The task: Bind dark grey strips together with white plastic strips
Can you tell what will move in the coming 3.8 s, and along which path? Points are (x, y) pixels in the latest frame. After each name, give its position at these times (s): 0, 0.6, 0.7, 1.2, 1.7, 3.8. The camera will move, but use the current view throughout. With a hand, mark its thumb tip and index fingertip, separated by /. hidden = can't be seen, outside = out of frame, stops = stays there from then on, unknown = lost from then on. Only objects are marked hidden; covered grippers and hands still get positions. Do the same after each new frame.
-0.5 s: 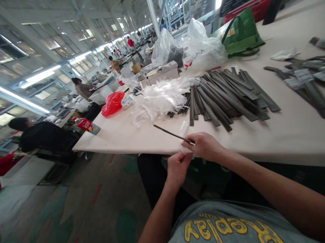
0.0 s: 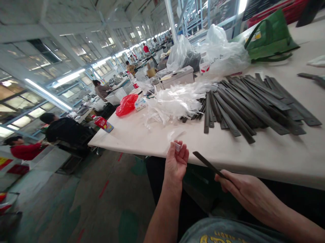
dark grey strip: (212, 168) (201, 163) (197, 163) (194, 158) (195, 157) hidden
translucent white plastic sleeve: (174, 140) (181, 143) (172, 141) (189, 153) (193, 156) hidden
left hand: (172, 142)/(176, 142) (189, 149)/(191, 149) (179, 146)/(181, 145) (186, 150)/(187, 144) (184, 145)/(185, 143) unknown
right hand: (218, 177)/(221, 185) (204, 170)/(206, 182) (206, 175)/(206, 182) (208, 171)/(209, 182) (209, 171)/(210, 181) (251, 93)/(260, 92)

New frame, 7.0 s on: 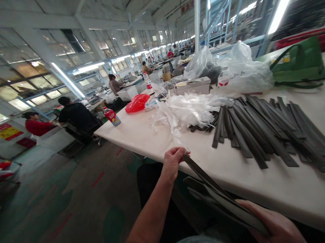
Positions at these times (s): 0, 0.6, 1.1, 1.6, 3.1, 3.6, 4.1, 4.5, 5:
bunch of dark grey strips: (223, 199) (225, 185) (221, 176) (225, 176) hidden hidden hidden (209, 148) (209, 145)
translucent white plastic sleeve: (179, 143) (180, 147) (197, 168) (205, 174) hidden hidden hidden hidden hidden
translucent white plastic sleeve: hidden hidden hidden hidden hidden (172, 128) (181, 145) (179, 166) (198, 172)
left hand: (184, 148)/(185, 151) (189, 156)/(189, 158) (196, 165)/(199, 165) (206, 171)/(210, 176) (175, 130)/(170, 129) (176, 133)/(173, 137) (186, 158)/(183, 162) (203, 177)/(198, 181) (200, 179)/(200, 184)
right hand: (249, 221)/(236, 203) (234, 209)/(229, 203) (222, 200)/(233, 216) (223, 197)/(232, 212) unknown

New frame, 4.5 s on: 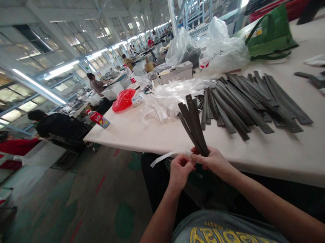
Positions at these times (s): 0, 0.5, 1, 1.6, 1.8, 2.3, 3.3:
bunch of dark grey strips: (197, 132) (196, 128) (187, 130) (232, 164) (232, 170) (212, 168) (209, 155)
translucent white plastic sleeve: (172, 155) (189, 156) (187, 152) (167, 149) (169, 148) (178, 152) (198, 160)
left hand: (195, 159)/(190, 164) (191, 162)/(193, 166) (205, 173)/(205, 172) (173, 149)/(175, 152) (173, 147)/(175, 149) (203, 165)/(203, 167) (193, 156)/(194, 153)
right hand: (190, 155)/(192, 151) (192, 153)/(193, 150) (194, 155)/(193, 153) (235, 186)/(239, 201) (236, 193)/(242, 211) (221, 187)/(227, 193) (209, 174)/(212, 180)

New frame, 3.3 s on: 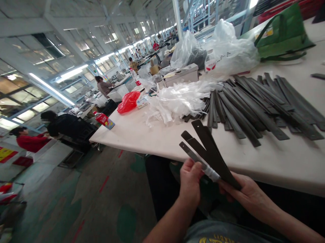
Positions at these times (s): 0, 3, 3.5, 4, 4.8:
bunch of dark grey strips: (216, 161) hidden hidden (244, 164) (182, 143)
translucent white plastic sleeve: hidden hidden (169, 125) (169, 128) (157, 142)
left hand: (198, 161)/(200, 158) (169, 117)/(168, 121) (166, 128)/(167, 133) (165, 131)/(168, 132) (163, 148)/(167, 148)

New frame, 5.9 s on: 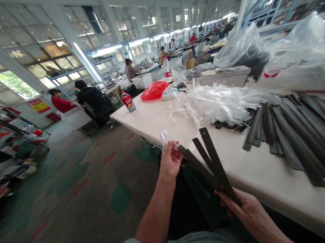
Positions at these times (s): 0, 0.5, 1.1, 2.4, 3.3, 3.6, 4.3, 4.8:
bunch of dark grey strips: (216, 172) (212, 172) (210, 176) (232, 164) (292, 166) (277, 162) (237, 152) (217, 147)
translucent white plastic sleeve: (168, 140) (166, 141) (167, 142) (209, 164) (266, 168) hidden hidden hidden
translucent white plastic sleeve: hidden hidden hidden hidden (200, 148) (200, 148) (196, 141) (211, 163)
left hand: (170, 141)/(172, 143) (170, 142)/(172, 144) (175, 145)/(176, 147) (216, 165)/(218, 163) (230, 173)/(224, 170) (190, 152)/(187, 147) (187, 156)/(186, 156) (209, 177)/(206, 176)
right hand: (218, 193)/(217, 200) (218, 194)/(216, 194) (218, 194)/(215, 190) (224, 180)/(229, 193) (300, 192)/(297, 204) unknown

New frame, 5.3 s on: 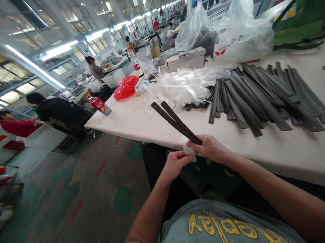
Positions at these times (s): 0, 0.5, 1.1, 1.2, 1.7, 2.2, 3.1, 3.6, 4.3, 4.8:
bunch of dark grey strips: (182, 126) (224, 153) (210, 152) (212, 152) (212, 152) (208, 152) (211, 142) (211, 143) hidden hidden
translucent white plastic sleeve: (188, 148) (171, 130) (175, 128) (174, 128) (172, 129) (171, 129) (194, 139) (199, 145) hidden hidden
left hand: (193, 156)/(195, 156) (175, 131)/(176, 134) (183, 130)/(183, 132) (183, 130)/(183, 133) (181, 131)/(181, 133) (181, 130)/(181, 134) (207, 149)/(209, 153) (192, 139)/(195, 137) (204, 136)/(205, 135) (212, 104)/(216, 99)
right hand: (188, 144)/(190, 147) (226, 170)/(224, 179) (218, 171)/(224, 181) (218, 169)/(224, 180) (218, 169)/(223, 179) (217, 168)/(215, 171) (214, 160)/(215, 167) (215, 161)/(216, 166) unknown

